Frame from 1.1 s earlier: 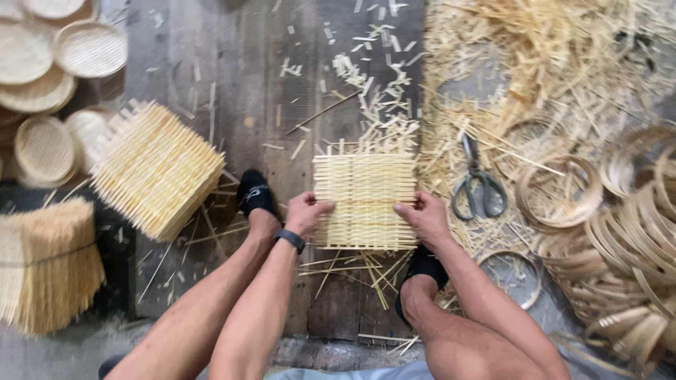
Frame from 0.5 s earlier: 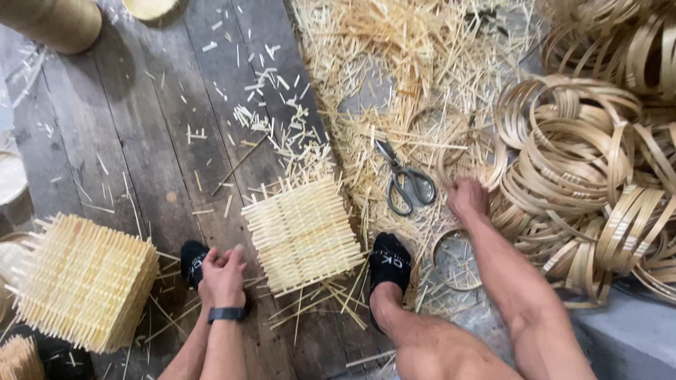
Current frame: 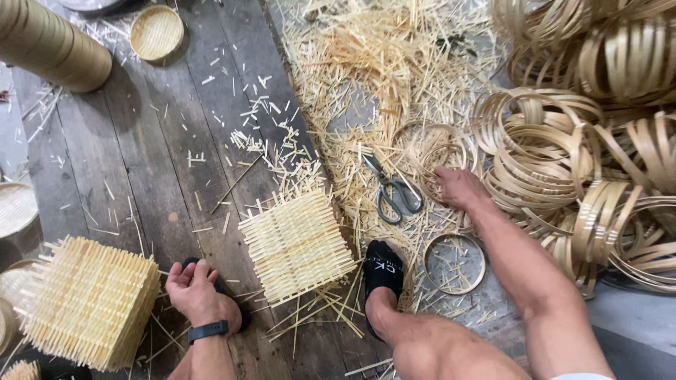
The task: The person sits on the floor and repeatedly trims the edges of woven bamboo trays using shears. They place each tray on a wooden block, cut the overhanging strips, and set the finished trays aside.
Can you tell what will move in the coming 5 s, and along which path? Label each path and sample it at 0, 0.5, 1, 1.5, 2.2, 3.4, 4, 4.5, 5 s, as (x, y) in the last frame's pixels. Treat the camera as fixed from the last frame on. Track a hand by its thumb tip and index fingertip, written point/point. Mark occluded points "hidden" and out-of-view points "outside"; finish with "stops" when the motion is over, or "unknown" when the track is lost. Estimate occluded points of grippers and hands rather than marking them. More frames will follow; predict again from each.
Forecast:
thin bamboo strip hoop: (441, 160) (376, 156) (261, 196) (343, 242) (312, 262) (292, 241) (306, 230) stops
left hand: (203, 263)/(179, 264) (340, 220)/(324, 203) (242, 225)/(252, 215) (269, 226)/(292, 207) (247, 216)/(258, 227) (240, 213)/(247, 231) (272, 236)/(267, 235) stops
right hand: (443, 183)/(437, 178) (394, 193)/(387, 191) (434, 182)/(429, 158) (325, 184)/(315, 180) (271, 225)/(274, 213) (299, 183)/(318, 201) (330, 212)/(331, 203) stops

